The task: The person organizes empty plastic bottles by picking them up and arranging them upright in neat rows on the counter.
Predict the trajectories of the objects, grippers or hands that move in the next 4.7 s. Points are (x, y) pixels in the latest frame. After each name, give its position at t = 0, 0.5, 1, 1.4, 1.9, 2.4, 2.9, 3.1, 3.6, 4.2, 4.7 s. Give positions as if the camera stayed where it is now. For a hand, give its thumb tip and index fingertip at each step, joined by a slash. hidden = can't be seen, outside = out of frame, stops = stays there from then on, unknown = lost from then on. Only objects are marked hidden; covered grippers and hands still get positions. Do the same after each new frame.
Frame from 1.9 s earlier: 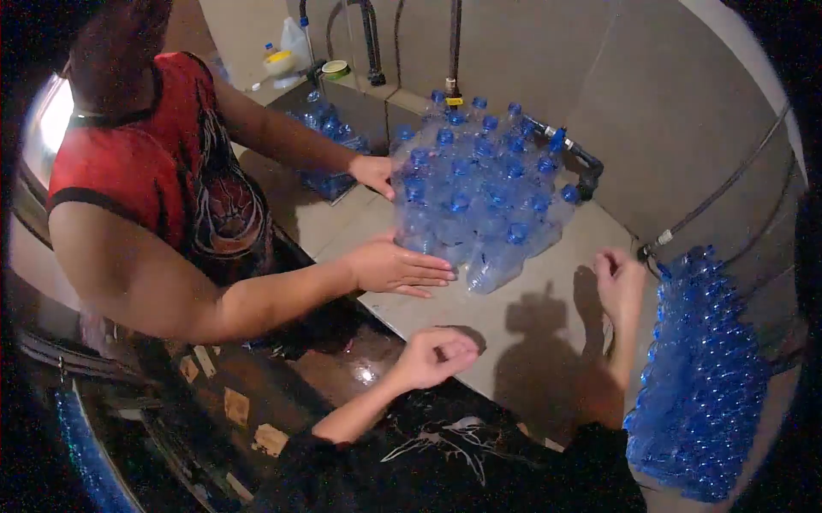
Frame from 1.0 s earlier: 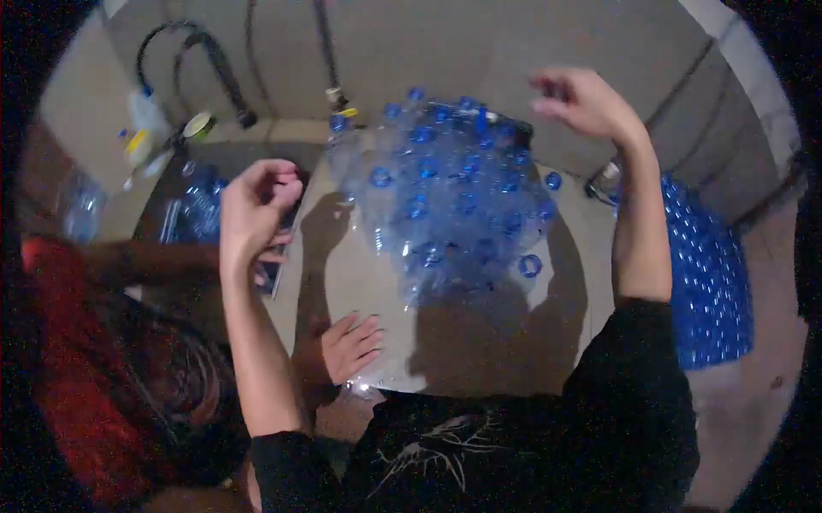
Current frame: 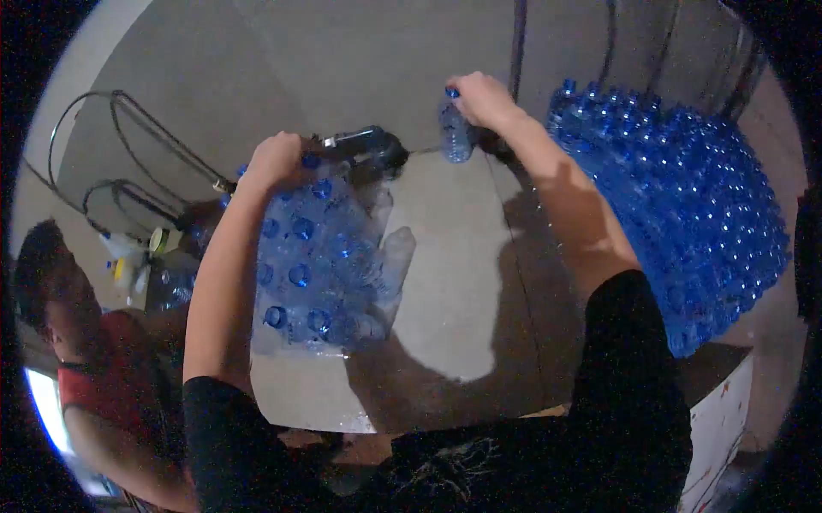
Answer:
clear blue plastic bottle: (315, 186) (321, 171) (457, 152) (466, 141) (466, 141) (466, 141) (466, 141) (466, 141) (466, 141) (466, 141) hidden
clear blue plastic bottle: hidden hidden hidden (350, 198) (453, 196) (477, 174) (477, 174) (477, 174) (477, 174) (477, 174) hidden
clear blue plastic bottle: hidden hidden hidden hidden hidden (362, 274) (488, 210) (485, 207) (485, 207) (485, 207) hidden
clear blue plastic bottle: hidden hidden hidden hidden hidden hidden hidden hidden (413, 257) (491, 233) (491, 233)
clear blue plastic bottle: hidden hidden hidden hidden hidden hidden hidden (343, 351) (394, 337) (507, 312) (508, 279)
left hand: (305, 172)/(309, 153) (327, 158)/(326, 140) (443, 133)/(426, 114) (355, 173)/(341, 142) (437, 171)/(423, 146) (362, 275)/(354, 237) (441, 299)/(406, 286) (378, 347)/(332, 348) (419, 357)/(379, 339) (507, 340)/(481, 307) (464, 345)/(432, 311)
right hand: (462, 98)/(457, 85) (380, 225)/(381, 182) (450, 179)/(479, 145) (470, 193)/(499, 162) (470, 230)/(500, 184) (441, 269)/(459, 219) (468, 241)/(500, 203) (446, 279)/(461, 238) (425, 300)/(440, 252) (506, 336)/(522, 293) (496, 342)/(520, 313)

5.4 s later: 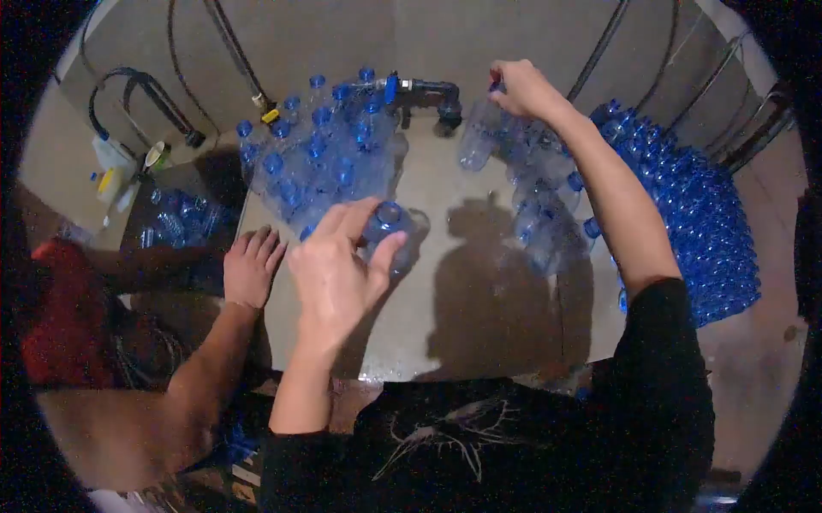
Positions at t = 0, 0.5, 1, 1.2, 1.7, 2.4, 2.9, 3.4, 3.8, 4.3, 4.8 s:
clear blue plastic bottle: (480, 131) (499, 90) stops
clear blue plastic bottle: (389, 239) (492, 133) hidden hidden hidden hidden hidden (512, 109) stops
clear blue plastic bottle: hidden hidden hidden hidden (506, 154) hidden hidden (519, 131) stops
clear blue plastic bottle: hidden (340, 254) (340, 254) (340, 254) (463, 218) hidden hidden (523, 163) stops
clear blue plastic bottle: hidden hidden hidden hidden hidden hidden (512, 208) (564, 204) stops
clear blue plastic bottle: hidden hidden hidden hidden hidden hidden (329, 220) (499, 250) (513, 238) (532, 252) (527, 235)
left hand: (398, 235)/(378, 206) (506, 114)/(490, 92) (490, 160)/(472, 153) (379, 287)/(343, 286) (457, 252)/(443, 220) (399, 250)/(385, 244) (349, 230)/(309, 224) (497, 285)/(488, 244) (511, 276)/(506, 232) (529, 285)/(510, 248) (507, 243)/(487, 213)
right hand: (492, 95)/(494, 81) (532, 42)/(537, 18) (550, 188)/(550, 153) (367, 192)/(362, 149) (509, 127)/(515, 110) (397, 144)/(398, 113) (521, 185)/(531, 166) (583, 279)/(603, 245) (555, 245)/(561, 215) (555, 279)/(575, 241) (581, 254)/(592, 226)

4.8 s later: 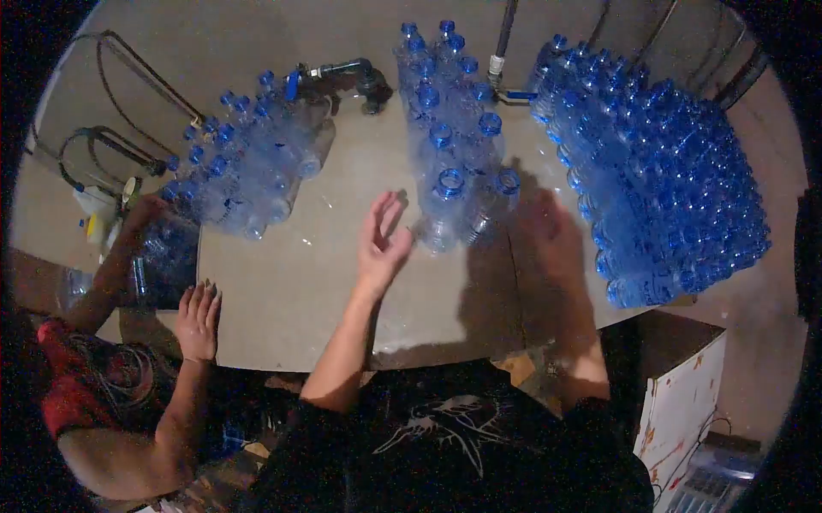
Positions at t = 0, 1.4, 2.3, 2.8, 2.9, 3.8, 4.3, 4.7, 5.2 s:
clear blue plastic bottle: (492, 208) (504, 259) (472, 263) hidden hidden hidden hidden hidden hidden
clear blue plastic bottle: (443, 212) (440, 268) hidden hidden hidden hidden hidden hidden hidden
clear blue plastic bottle: hidden hidden hidden (308, 136) (345, 114) (297, 93) hidden hidden hidden
clear blue plastic bottle: hidden hidden (221, 225) (224, 220) (247, 215) (312, 126) hidden hidden hidden
clear blue plastic bottle: hidden hidden hidden hidden hidden hidden (196, 213) (364, 155) (280, 155)
clear blue plastic bottle: hidden hidden hidden hidden hidden (182, 243) (187, 256) (302, 214) (340, 187)
left hand: (413, 226)/(395, 195) (443, 276)/(432, 219) (249, 243)/(205, 249) (256, 230)/(228, 218) (273, 232)/(247, 211) (330, 201)/(297, 180) (223, 260)/(195, 252) (324, 242)/(308, 206) (364, 200)/(330, 168)
right hand: (523, 224)/(533, 187) (487, 289)/(528, 244) (313, 241)/(321, 210) (297, 106)/(309, 87) (339, 86)/(352, 69) (288, 200)/(303, 176) (188, 209)/(179, 190) (357, 130)/(369, 107) (288, 191)/(313, 170)

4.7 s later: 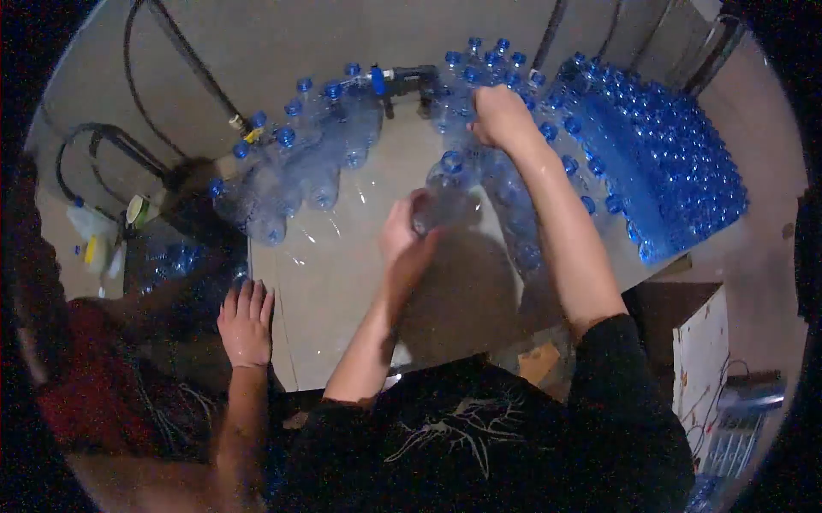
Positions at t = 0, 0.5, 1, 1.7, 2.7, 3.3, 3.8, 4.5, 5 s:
clear blue plastic bottle: (473, 147) (487, 127) hidden hidden hidden hidden hidden hidden hidden
clear blue plastic bottle: (443, 195) (476, 171) hidden hidden hidden hidden hidden hidden hidden
clear blue plastic bottle: hidden hidden (343, 143) (563, 189) hidden hidden hidden hidden hidden
clear blue plastic bottle: hidden hidden (295, 173) (519, 227) hidden (596, 244) hidden hidden hidden
clear blue plastic bottle: hidden hidden hidden hidden (263, 170) (603, 301) (605, 287) hidden hidden
clear blue plastic bottle: hidden hidden hidden hidden (301, 170) (633, 291) (635, 278) hidden hidden
clear blue plastic bottle: hidden hidden hidden hidden hidden hidden hidden (361, 119) (468, 288)
clear blue plastic bottle: hidden hidden hidden hidden hidden hidden hidden (305, 158) (354, 225)
left hand: (441, 228)/(423, 194) (476, 187)/(447, 157) (317, 172)/(272, 149) (528, 254)/(510, 204) (256, 121)/(250, 118) (598, 292)/(596, 267) (613, 272)/(609, 241) (330, 177)/(274, 168) (389, 249)/(352, 220)
right hand: (470, 124)/(477, 106) (506, 157)/(515, 144) (344, 122)/(344, 105) (604, 197)/(615, 168) (309, 149)/(307, 124) (647, 288)/(651, 266) (646, 267)/(656, 234) (343, 91)/(345, 70) (496, 306)/(510, 266)

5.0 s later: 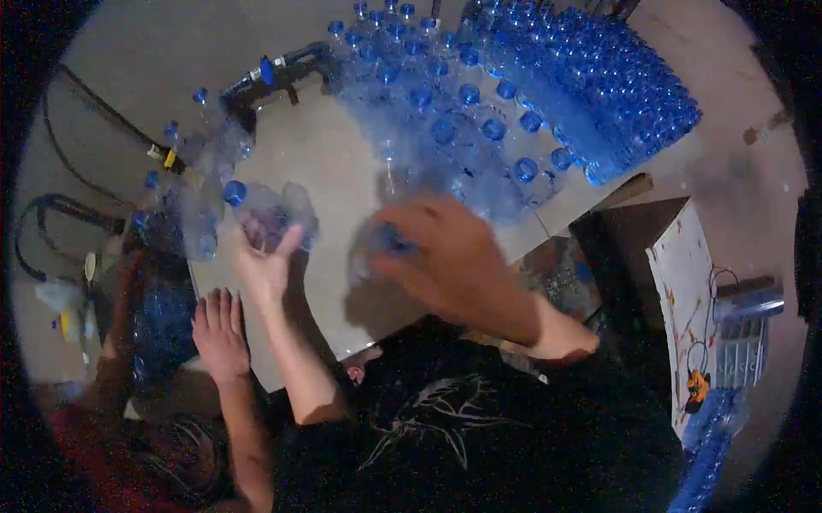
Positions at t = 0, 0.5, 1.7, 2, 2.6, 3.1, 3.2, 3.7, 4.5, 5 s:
clear blue plastic bottle: (383, 249) (501, 270) (471, 223) (471, 223) (471, 223) (471, 223) (471, 223) (471, 223) hidden hidden
clear blue plastic bottle: (259, 215) (454, 210) hidden hidden hidden hidden hidden hidden hidden hidden
clear blue plastic bottle: hidden hidden (195, 109) (209, 132) (303, 91) hidden hidden hidden hidden hidden
clear blue plastic bottle: hidden hidden hidden (187, 154) (300, 105) (329, 102) (333, 99) hidden hidden hidden
left hand: (297, 230)/(258, 211) (470, 243)/(429, 206) (197, 115)/(181, 106) (184, 135)/(169, 136) (299, 80)/(292, 78) (325, 110)/(301, 99) (327, 113)/(302, 99) (361, 182)/(341, 171) (224, 277)/(195, 284) (216, 241)/(181, 231)
right hand: (388, 259)/(389, 211) (557, 291)/(567, 253) (239, 110)/(237, 91) (208, 108)/(204, 94) (295, 49)/(316, 29) (467, 288)/(465, 283) (477, 285)/(476, 278) (540, 238)/(562, 209) (376, 268)/(371, 244) (234, 169)/(236, 146)

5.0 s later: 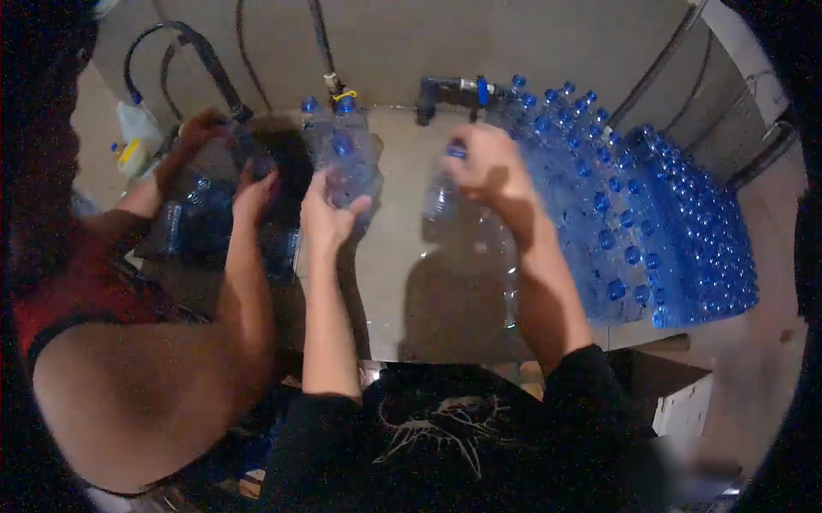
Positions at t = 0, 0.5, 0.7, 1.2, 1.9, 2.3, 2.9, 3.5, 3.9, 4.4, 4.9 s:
clear blue plastic bottle: (446, 186) (541, 174) hidden hidden hidden hidden hidden hidden hidden hidden hidden
clear blue plastic bottle: (344, 177) (524, 215) (538, 208) hidden hidden hidden hidden hidden hidden hidden hidden
clear blue plastic bottle: (352, 126) (352, 126) (352, 126) (339, 146) (405, 231) (538, 326) (592, 311) (592, 311) (592, 311) (592, 311) hidden
clear blue plastic bottle: (316, 131) (316, 131) (316, 131) (302, 135) (370, 141) (548, 254) (537, 296) (552, 287) (552, 287) (552, 287) hidden
clear blue plastic bottle: hidden hidden hidden hidden hidden (361, 186) (361, 186) (356, 186) (485, 341) (574, 401) (632, 357)
clear blue plastic bottle: hidden hidden hidden hidden hidden hidden hidden hidden (380, 179) (330, 156) (603, 383)
left hand: (372, 202)/(341, 169) (521, 241)/(510, 200) (537, 231)/(513, 195) (312, 134)/(279, 113) (397, 152)/(353, 127) (547, 279)/(559, 226) (532, 330)/(527, 291) (373, 202)/(320, 200) (488, 367)/(479, 322) (355, 171)/(303, 168) (569, 383)/(572, 352)
right hand: (447, 159)/(456, 141) (579, 167)/(604, 152) (576, 230)/(592, 212) (345, 145)/(350, 110) (408, 265)/(395, 216) (519, 343)/(567, 305) (550, 367)/(589, 336) (543, 403)/(548, 395) (488, 384)/(525, 352) (543, 410)/(587, 393) (603, 376)/(636, 354)

